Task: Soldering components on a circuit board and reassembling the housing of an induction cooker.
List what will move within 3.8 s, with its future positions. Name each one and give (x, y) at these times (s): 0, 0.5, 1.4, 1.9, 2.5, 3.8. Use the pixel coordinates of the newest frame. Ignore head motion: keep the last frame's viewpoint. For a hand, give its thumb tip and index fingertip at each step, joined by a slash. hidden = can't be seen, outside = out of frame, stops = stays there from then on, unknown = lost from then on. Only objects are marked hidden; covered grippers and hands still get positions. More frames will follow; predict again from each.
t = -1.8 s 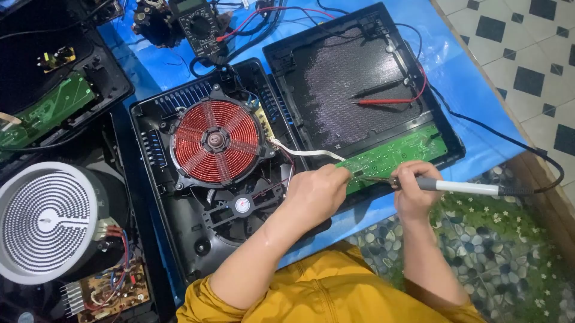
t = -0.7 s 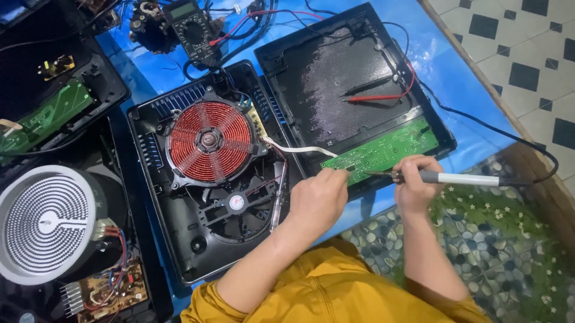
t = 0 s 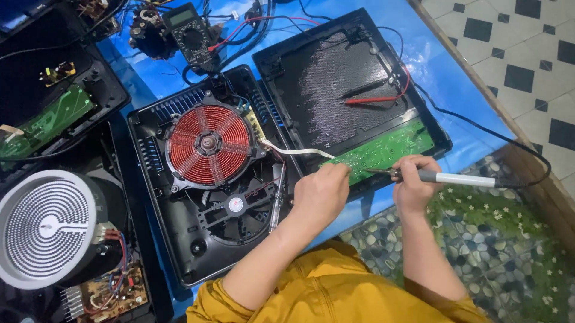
grey and white soldering iron: (437, 177) (435, 172) (431, 165) (436, 169) (440, 167) (443, 174)
left hand: (343, 177)/(345, 173) (340, 172)/(342, 167) (337, 167)/(341, 161) (342, 167)/(344, 160) (348, 165)/(350, 160) (343, 173)/(346, 170)
right hand: (405, 157)/(408, 168) (404, 153)/(407, 163) (398, 147)/(403, 158) (405, 148)/(407, 160) (410, 145)/(413, 155) (413, 153)/(415, 165)

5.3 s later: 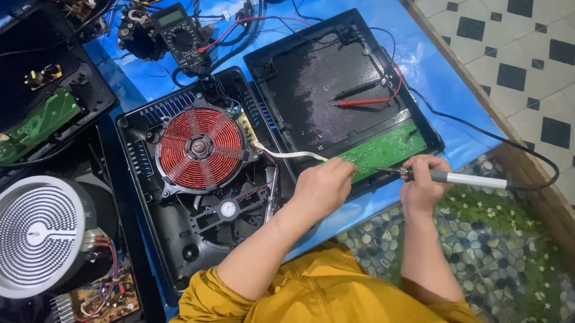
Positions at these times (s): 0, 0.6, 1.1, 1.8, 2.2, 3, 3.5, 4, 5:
grey and white soldering iron: (447, 177) (454, 178) (453, 176) (458, 165) (444, 168) (446, 165) (441, 165) (443, 163) (461, 167)
left hand: (349, 175)/(351, 171) (353, 175)/(355, 172) (354, 177)/(357, 174) (350, 155)/(357, 150) (345, 157)/(351, 150) (344, 153)/(352, 151) (346, 151)/(354, 149) (348, 151)/(356, 148) (357, 158)/(361, 155)
right hand: (419, 156)/(420, 167) (426, 157)/(428, 167) (426, 156)/(427, 167) (411, 152)/(434, 150) (400, 152)/(419, 156) (403, 151)/(419, 154) (399, 151)/(414, 154) (402, 148)/(414, 151) (416, 154)/(434, 158)

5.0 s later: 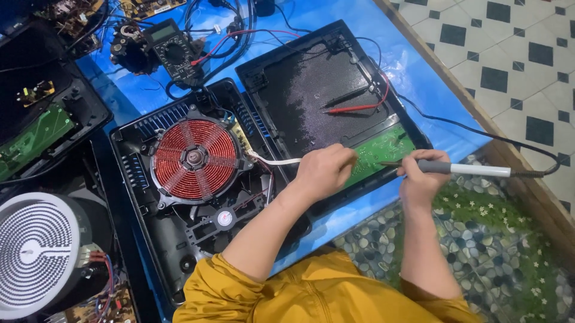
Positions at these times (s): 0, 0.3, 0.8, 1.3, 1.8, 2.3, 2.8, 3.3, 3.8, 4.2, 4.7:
grey and white soldering iron: (451, 168) (453, 170) (454, 171) (464, 164) (466, 173) (464, 170) (461, 171) (471, 176) (470, 175) (471, 176) (477, 178)
left hand: (350, 162)/(353, 159) (352, 165)/(355, 164) (355, 168)/(356, 165) (359, 153)/(362, 150) (367, 145)/(372, 145) (369, 153)/(374, 149) (367, 152)/(371, 149) (381, 147)/(384, 144) (381, 149)/(384, 146) (380, 149)/(383, 146) (383, 153)/(385, 151)
right hand: (407, 157)/(424, 160) (409, 158)/(427, 162) (411, 158)/(428, 161) (424, 146)/(438, 148) (429, 148)/(444, 155) (426, 148)/(442, 154) (424, 147)/(438, 155) (435, 150)/(452, 157) (435, 147)/(451, 157) (436, 148)/(451, 157) (438, 154)/(455, 161)

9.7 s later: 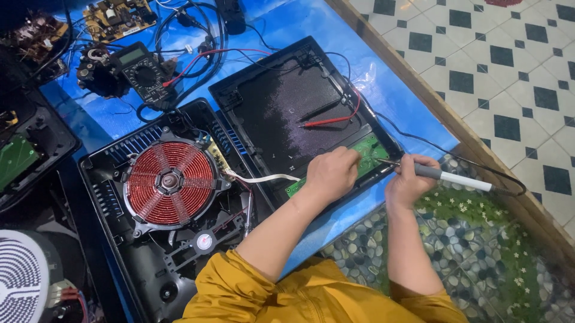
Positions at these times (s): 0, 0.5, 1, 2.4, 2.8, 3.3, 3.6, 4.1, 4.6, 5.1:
grey and white soldering iron: (441, 175) (441, 175) (442, 176) (445, 177) (450, 180) (451, 181) (451, 181) (451, 182) (450, 177) (444, 172)
right hand: (406, 152)/(421, 160) (406, 153)/(420, 160) (408, 152)/(422, 160) (412, 153)/(424, 161) (415, 157)/(431, 164) (416, 158)/(432, 166) (418, 158)/(432, 167) (420, 157)/(433, 166) (415, 158)/(429, 164) (407, 154)/(422, 160)

